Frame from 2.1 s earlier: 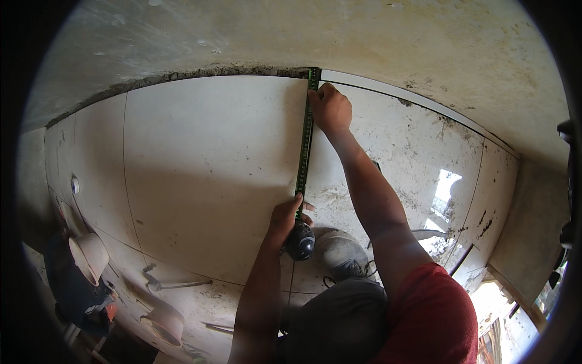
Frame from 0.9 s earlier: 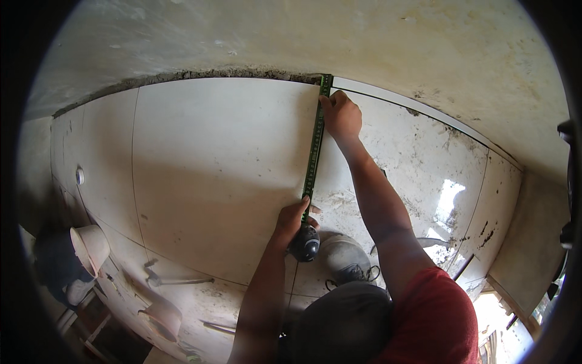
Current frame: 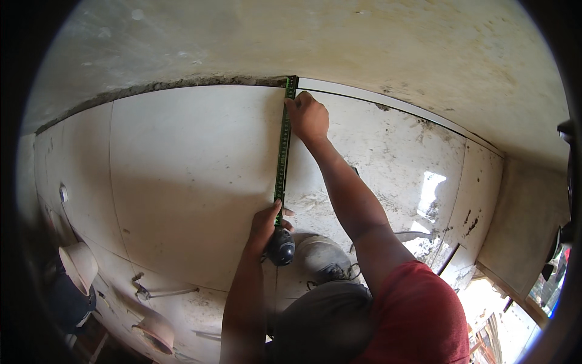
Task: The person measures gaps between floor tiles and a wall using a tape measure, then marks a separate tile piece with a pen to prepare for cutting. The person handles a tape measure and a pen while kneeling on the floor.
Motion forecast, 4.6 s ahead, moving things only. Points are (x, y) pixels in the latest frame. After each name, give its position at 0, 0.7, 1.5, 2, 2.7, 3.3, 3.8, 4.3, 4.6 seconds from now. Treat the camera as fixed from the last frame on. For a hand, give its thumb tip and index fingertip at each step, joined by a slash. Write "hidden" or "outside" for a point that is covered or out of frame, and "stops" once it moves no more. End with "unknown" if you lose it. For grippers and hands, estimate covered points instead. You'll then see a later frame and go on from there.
black tape measure with green blade: (281, 248) (282, 246) (283, 247) (247, 257) (123, 220) (125, 216) stops
left hand: (277, 199)/(288, 213) (280, 200)/(290, 214) (280, 199)/(291, 214) (228, 213)/(245, 225) (118, 183)/(124, 198) stops
right hand: (289, 101)/(297, 107) (288, 100)/(300, 107) (289, 100)/(298, 106) (263, 115)/(273, 122) (158, 140)/(155, 118) (172, 145)/(162, 118) stops

